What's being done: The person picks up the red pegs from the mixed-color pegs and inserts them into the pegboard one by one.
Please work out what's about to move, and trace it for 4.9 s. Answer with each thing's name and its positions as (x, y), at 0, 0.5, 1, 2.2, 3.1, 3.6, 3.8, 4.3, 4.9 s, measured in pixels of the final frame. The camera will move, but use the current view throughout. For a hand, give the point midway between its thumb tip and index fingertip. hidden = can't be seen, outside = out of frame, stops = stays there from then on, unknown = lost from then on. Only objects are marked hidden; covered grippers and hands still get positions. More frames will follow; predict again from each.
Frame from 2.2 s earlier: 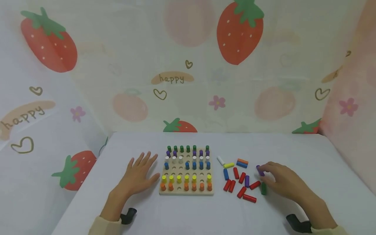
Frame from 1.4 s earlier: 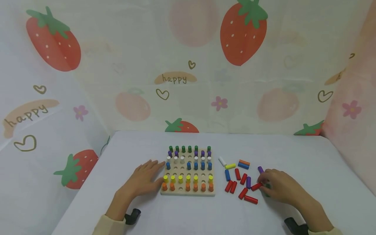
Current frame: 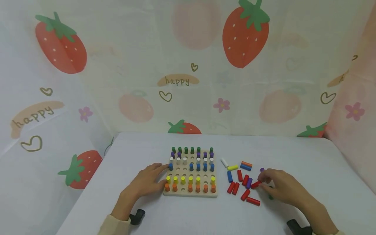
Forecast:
red cylindrical peg: (256, 185) (255, 185) (249, 182) (201, 170) (178, 166) (171, 168) (170, 169) stops
right hand: (252, 181) (249, 181) (243, 176) (197, 167) (174, 165) (167, 167) (166, 168) (171, 167) (194, 168)

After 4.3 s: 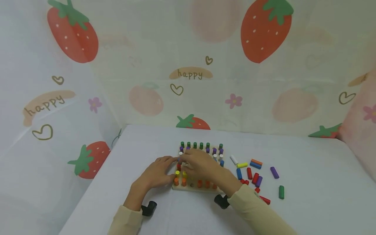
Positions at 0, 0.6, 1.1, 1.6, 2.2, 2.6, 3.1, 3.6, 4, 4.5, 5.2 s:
red cylindrical peg: (265, 200) (265, 200) (265, 200) (265, 200) (265, 200) (265, 200) (266, 197) (266, 195) (258, 188) (242, 177) (225, 170)
right hand: (180, 162) (204, 164) (227, 169) (246, 182) (255, 195) (258, 199) (260, 195) (257, 191) (250, 183) (234, 175) (219, 167)

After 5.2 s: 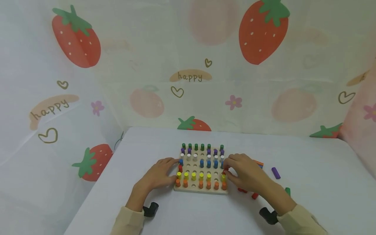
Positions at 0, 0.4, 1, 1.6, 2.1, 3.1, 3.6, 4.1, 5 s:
red cylindrical peg: (225, 170) (218, 169) (206, 167) (192, 165) (187, 166) stops
right hand: (220, 168) (212, 166) (201, 164) (188, 164) (183, 165) (186, 166) (202, 166) (221, 170) (246, 184)

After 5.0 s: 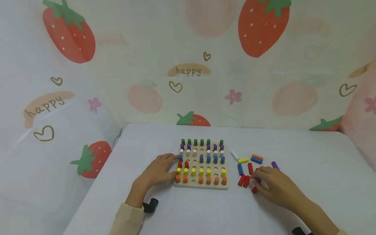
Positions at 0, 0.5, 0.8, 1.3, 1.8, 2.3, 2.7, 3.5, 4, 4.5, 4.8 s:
red cylindrical peg: (255, 190) (257, 189) (258, 188) (260, 189) (260, 188) (260, 186) (250, 178) (230, 171) (220, 167) (208, 165) (201, 164)
right hand: (245, 179) (251, 186) (253, 186) (256, 188) (256, 186) (251, 183) (242, 175) (224, 166) (214, 164) (202, 164) (197, 164)

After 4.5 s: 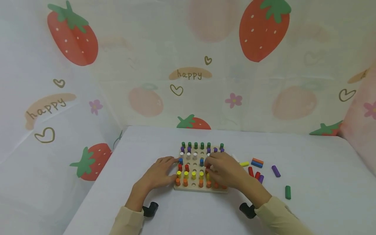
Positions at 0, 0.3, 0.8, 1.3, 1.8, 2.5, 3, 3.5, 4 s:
red cylindrical peg: (208, 168) (202, 166) (195, 166) stops
right hand: (202, 167) (197, 166) (191, 165) (189, 165) (192, 166) (216, 168) (232, 176) (240, 182) (243, 183)

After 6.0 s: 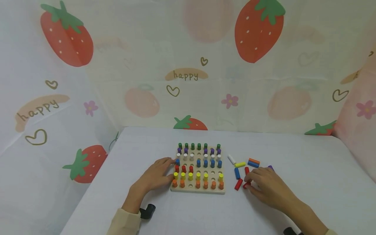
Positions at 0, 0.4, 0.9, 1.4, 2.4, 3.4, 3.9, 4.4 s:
red cylindrical peg: (247, 185) (247, 182) (236, 176) (222, 170) (200, 167) stops
right hand: (240, 182) (240, 179) (229, 172) (216, 168) (196, 166) (199, 167) (213, 171) (226, 175)

